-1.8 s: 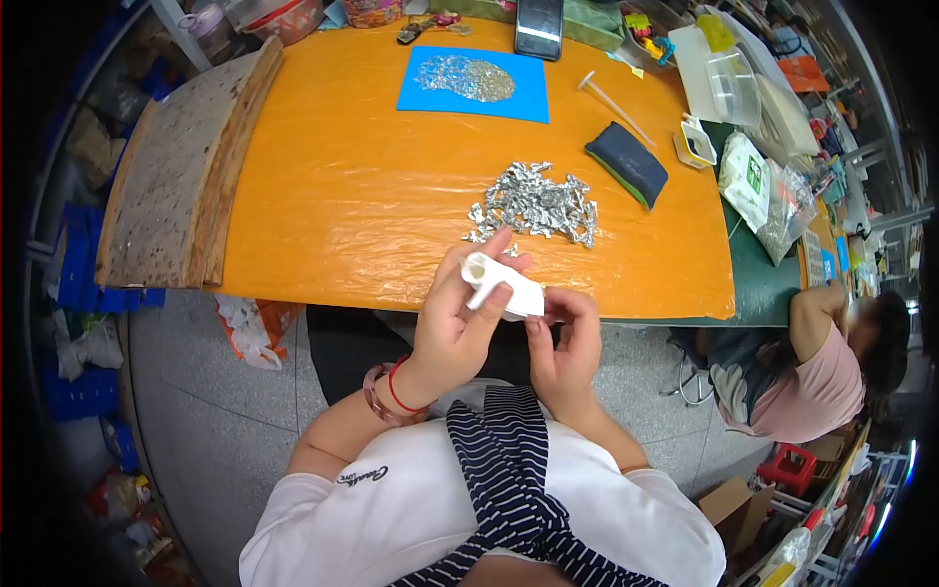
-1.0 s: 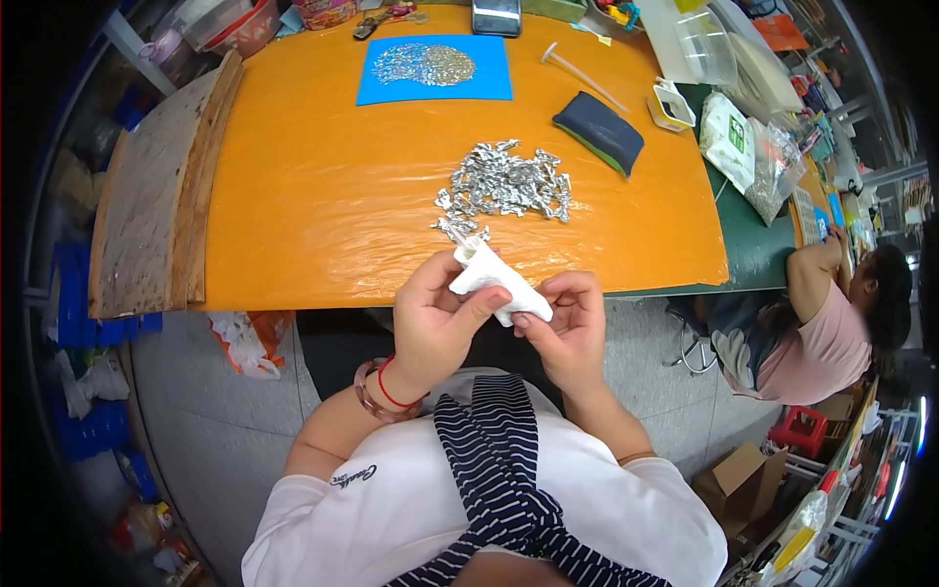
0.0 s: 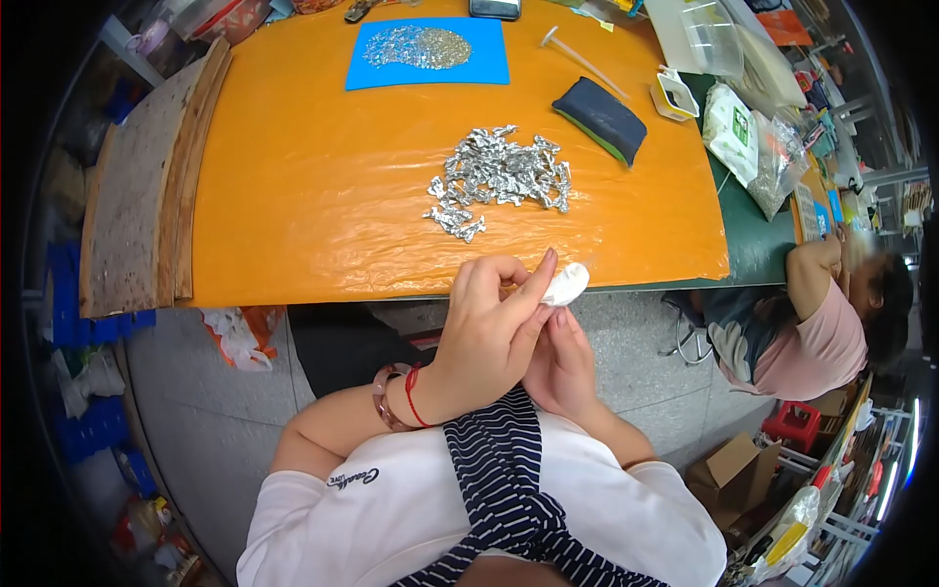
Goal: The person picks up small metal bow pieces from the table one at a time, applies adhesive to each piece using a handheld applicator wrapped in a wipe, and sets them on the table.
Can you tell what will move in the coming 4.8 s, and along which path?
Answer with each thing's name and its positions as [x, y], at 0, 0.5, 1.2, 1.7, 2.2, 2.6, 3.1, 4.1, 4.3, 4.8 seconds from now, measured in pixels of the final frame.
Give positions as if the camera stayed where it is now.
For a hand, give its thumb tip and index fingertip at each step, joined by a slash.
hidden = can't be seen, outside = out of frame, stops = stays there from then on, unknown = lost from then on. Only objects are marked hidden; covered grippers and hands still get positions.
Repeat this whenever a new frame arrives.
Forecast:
glue applicator wrapped in white wipe: [563, 285] [667, 259] [645, 313] [590, 368] [550, 361] [540, 351] [537, 358] [539, 365] [546, 369] [548, 371]
small silver metal bow: hidden [475, 223] [372, 228] [420, 298] [441, 300] [446, 295] stops
left hand: [535, 309]/[551, 264] [467, 236]/[469, 223] [352, 235]/[357, 206] [420, 300]/[398, 279] [431, 304]/[418, 288] [435, 298]/[426, 284] stops
right hand: [567, 313]/[531, 280] [681, 263]/[668, 235] [665, 319]/[658, 283] [570, 423]/[623, 329] [545, 417]/[605, 331] [523, 385]/[583, 329] [518, 386]/[576, 349] [530, 385]/[577, 360] stops

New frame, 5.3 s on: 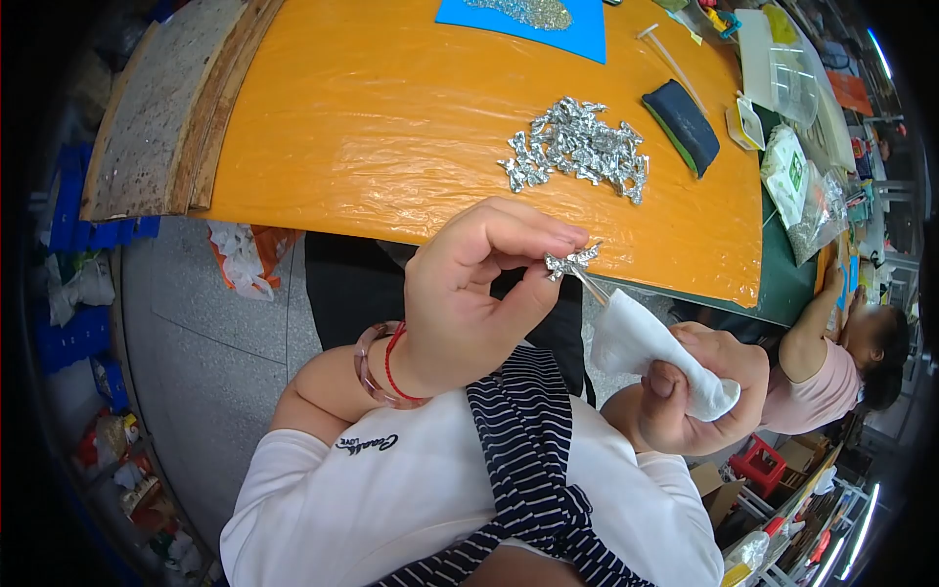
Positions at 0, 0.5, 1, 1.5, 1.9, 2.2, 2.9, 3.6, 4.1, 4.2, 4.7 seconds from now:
glue applicator wrapped in white wipe: [654, 351] [665, 354] [660, 351] [657, 350] [666, 353] [666, 354] [675, 352] stops
right hand: [635, 367]/[692, 350] [640, 373]/[702, 347] [633, 366]/[698, 346] [637, 367]/[693, 344] [649, 367]/[702, 349] [644, 365]/[701, 346] [647, 363]/[709, 345] [653, 354]/[710, 343] stops

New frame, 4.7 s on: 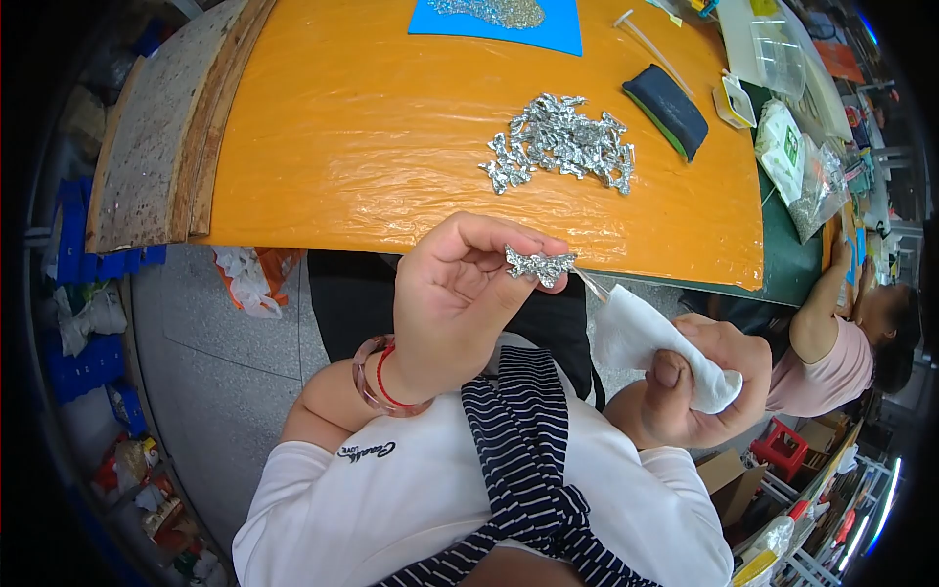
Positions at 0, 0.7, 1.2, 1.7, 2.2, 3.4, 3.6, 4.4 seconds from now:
glue applicator wrapped in white wipe: [657, 345] [662, 346] [658, 341] [665, 353] [642, 346] [641, 359] stops
right hand: [633, 351]/[691, 338] [635, 354]/[691, 340] [635, 351]/[694, 338] [643, 362]/[698, 347] [626, 359]/[675, 339] [618, 364]/[672, 349] [617, 367]/[673, 354] [614, 372]/[667, 357]

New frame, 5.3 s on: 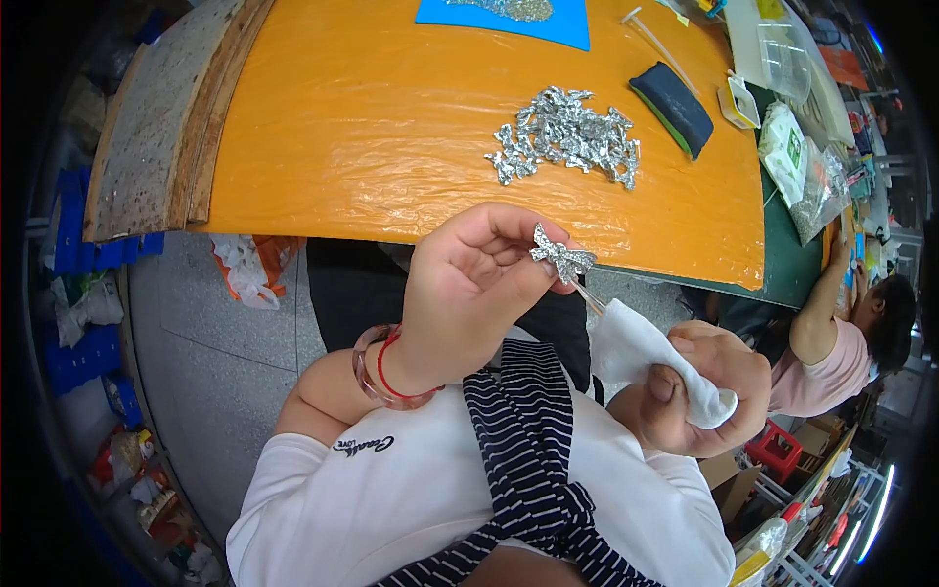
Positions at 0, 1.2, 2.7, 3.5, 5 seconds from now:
glue applicator wrapped in white wipe: [653, 360] [648, 358] [633, 356] [646, 355] [638, 352]
small silver metal bow: [560, 255] [561, 255] [557, 268] [560, 273] [567, 277]
left hand: [539, 259]/[546, 234] [540, 257]/[547, 233] [539, 273]/[534, 256] [543, 276]/[539, 259] [546, 277]/[548, 263]
right hand: [630, 363]/[681, 352] [623, 362]/[679, 348] [608, 374]/[663, 346] [629, 383]/[681, 349] [610, 375]/[672, 343]

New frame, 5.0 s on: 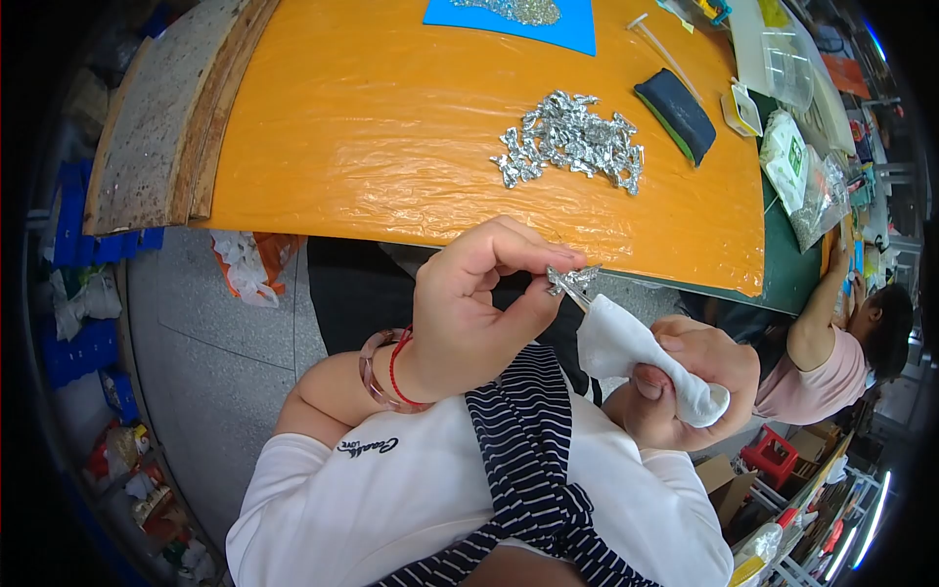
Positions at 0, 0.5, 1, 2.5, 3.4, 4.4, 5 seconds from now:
glue applicator wrapped in white wipe: [643, 355] [691, 367] [622, 253] [652, 212] [655, 208] [602, 232] [642, 215]
small silver metal bow: [572, 280] [556, 259] [280, 85] [317, 61] stops
small silver metal bow: hidden hidden hidden hidden [445, 151] [571, 315] [599, 293]
left hand: [552, 280]/[555, 267] [538, 263]/[538, 239] [272, 88]/[276, 83] [512, 187]/[503, 183] [435, 166]/[447, 144] [580, 292]/[580, 232] [584, 292]/[594, 280]
right hand: [616, 378]/[676, 347] [653, 392]/[724, 361] [619, 250]/[636, 246] [667, 208]/[662, 209] [670, 207]/[659, 212] [596, 253]/[624, 216] [639, 226]/[648, 207]

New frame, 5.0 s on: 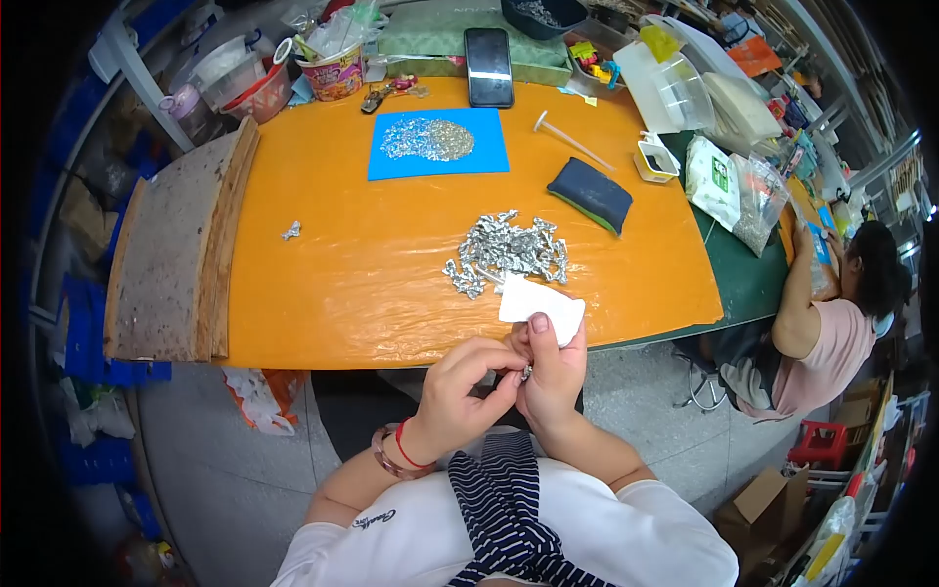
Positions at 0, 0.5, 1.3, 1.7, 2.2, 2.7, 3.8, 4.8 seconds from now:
glue applicator wrapped in white wipe: [540, 307] [624, 299] [574, 403] [566, 401] [564, 401] [573, 406] [561, 405] [551, 415]
small silver metal bow: [524, 373] [465, 315] [487, 356] [484, 364] [488, 359] [482, 361] hidden [489, 367]
left hand: [513, 375]/[516, 365] [455, 325]/[453, 314] [471, 354]/[458, 347] [477, 365]/[461, 355] stops
right hand: [537, 317]/[546, 298] [626, 318]/[633, 291] [552, 428]/[591, 386] [539, 424]/[582, 387] [536, 426]/[588, 390] [544, 427]/[588, 394] [532, 424]/[578, 394] [539, 427]/[572, 402]

